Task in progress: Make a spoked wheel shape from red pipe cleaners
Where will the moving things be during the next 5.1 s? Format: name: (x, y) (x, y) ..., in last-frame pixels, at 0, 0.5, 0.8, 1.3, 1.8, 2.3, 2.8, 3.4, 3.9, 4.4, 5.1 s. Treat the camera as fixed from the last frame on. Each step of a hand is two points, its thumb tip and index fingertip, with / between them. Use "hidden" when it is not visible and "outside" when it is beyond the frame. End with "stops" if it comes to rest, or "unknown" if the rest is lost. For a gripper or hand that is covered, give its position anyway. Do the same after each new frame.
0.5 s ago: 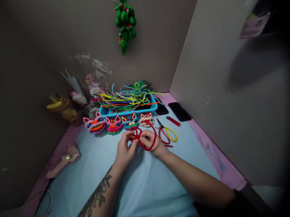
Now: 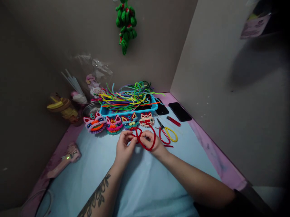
left hand: (137, 138)/(132, 134) (138, 138)/(133, 135) (138, 139)/(133, 136) (134, 137)/(131, 133) (133, 137)/(129, 133) (136, 136)/(132, 130) (133, 135)/(127, 132) (135, 135)/(129, 131) (137, 137)/(130, 132) (140, 140)/(131, 130) (142, 143)/(135, 131)
right hand: (140, 137)/(141, 141) (140, 137)/(142, 141) (140, 138)/(144, 142) (142, 135)/(142, 140) (143, 135)/(142, 136) (139, 140)/(140, 142) (137, 143)/(137, 143) (140, 138)/(140, 139) (141, 137)/(142, 139) (140, 138)/(141, 139) (142, 134)/(144, 138)

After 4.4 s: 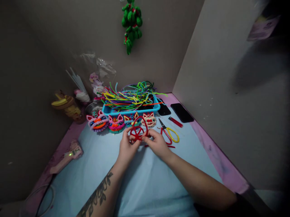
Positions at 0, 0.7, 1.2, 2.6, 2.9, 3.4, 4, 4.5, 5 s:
red pipe cleaner wheel: (138, 133) (141, 133) (141, 133) (140, 132) (140, 135) (149, 145) (139, 134) (140, 135) (141, 135)
left hand: (142, 139)/(134, 129) (145, 142)/(138, 130) (143, 139)/(137, 129) (140, 137)/(132, 128) (139, 137)/(132, 127) (147, 149)/(141, 137) (137, 135)/(129, 131) (139, 137)/(131, 131) (139, 138)/(132, 132)
right hand: (143, 137)/(143, 139) (145, 133)/(147, 137) (145, 133)/(146, 135) (142, 136)/(142, 137) (153, 127)/(153, 125) (150, 128)/(148, 126) (155, 126)/(154, 126) (150, 130)/(150, 131) (152, 127)/(152, 129)

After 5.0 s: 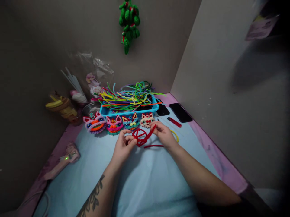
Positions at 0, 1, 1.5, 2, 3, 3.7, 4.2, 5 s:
right hand: (151, 128)/(151, 131) (143, 138)/(141, 136) (149, 130)/(148, 125) (149, 133)/(148, 131) (146, 135)/(145, 135) (146, 137)/(145, 137) (145, 143)/(139, 137) (142, 144)/(137, 142)

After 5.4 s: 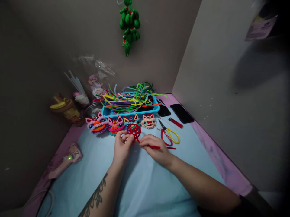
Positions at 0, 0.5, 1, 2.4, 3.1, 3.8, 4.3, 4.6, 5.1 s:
red pipe cleaner wheel: (134, 131) (133, 131) (141, 137) (142, 135) (138, 135) (137, 137) (138, 134) stops
left hand: (134, 135)/(126, 133) (133, 134)/(125, 133) (141, 140)/(134, 136) (141, 140)/(134, 136) (138, 139)/(130, 135) (139, 139)/(132, 135) (141, 140)/(134, 136) (141, 143)/(137, 140) (139, 138)/(134, 135)
right hand: (143, 145)/(139, 147) (144, 148)/(137, 148) (146, 139)/(142, 139) (144, 141)/(144, 143) (138, 152)/(137, 151) (144, 140)/(141, 138) (145, 140)/(141, 141) (143, 139)/(145, 142) (144, 138)/(144, 138)

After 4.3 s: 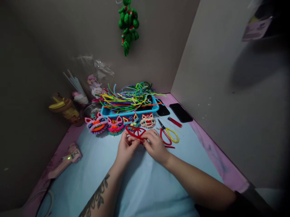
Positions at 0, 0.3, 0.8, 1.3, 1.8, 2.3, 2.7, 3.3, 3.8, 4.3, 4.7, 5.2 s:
right hand: (144, 140)/(140, 140) (142, 138)/(144, 142) (143, 137)/(143, 137) (143, 139)/(144, 142) (143, 139)/(143, 141) (143, 139)/(144, 142) (141, 138)/(143, 141) (140, 138)/(143, 141) (143, 138)/(144, 141) (145, 133)/(146, 137) (142, 135)/(143, 140) (145, 133)/(145, 136)

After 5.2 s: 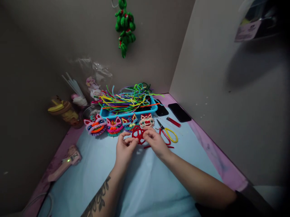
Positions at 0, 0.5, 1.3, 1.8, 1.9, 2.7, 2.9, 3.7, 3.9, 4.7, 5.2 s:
red pipe cleaner wheel: (139, 135) (145, 146) (136, 137) (135, 137) (135, 137) (138, 135) (138, 135) (139, 137) stops
left hand: (138, 139)/(130, 135) (143, 146)/(136, 140) (133, 138)/(126, 134) (131, 136)/(124, 133) (131, 136)/(124, 133) (134, 137)/(128, 134) (134, 137)/(127, 134) stops
right hand: (144, 134)/(144, 137) (146, 136)/(142, 136) (155, 126)/(153, 126) (147, 134)/(147, 134) (148, 132)/(148, 132) (142, 139)/(145, 138) (142, 141)/(142, 139) (144, 136)/(142, 135) (146, 136)/(142, 136) (140, 145)/(138, 131) (135, 148)/(138, 132)

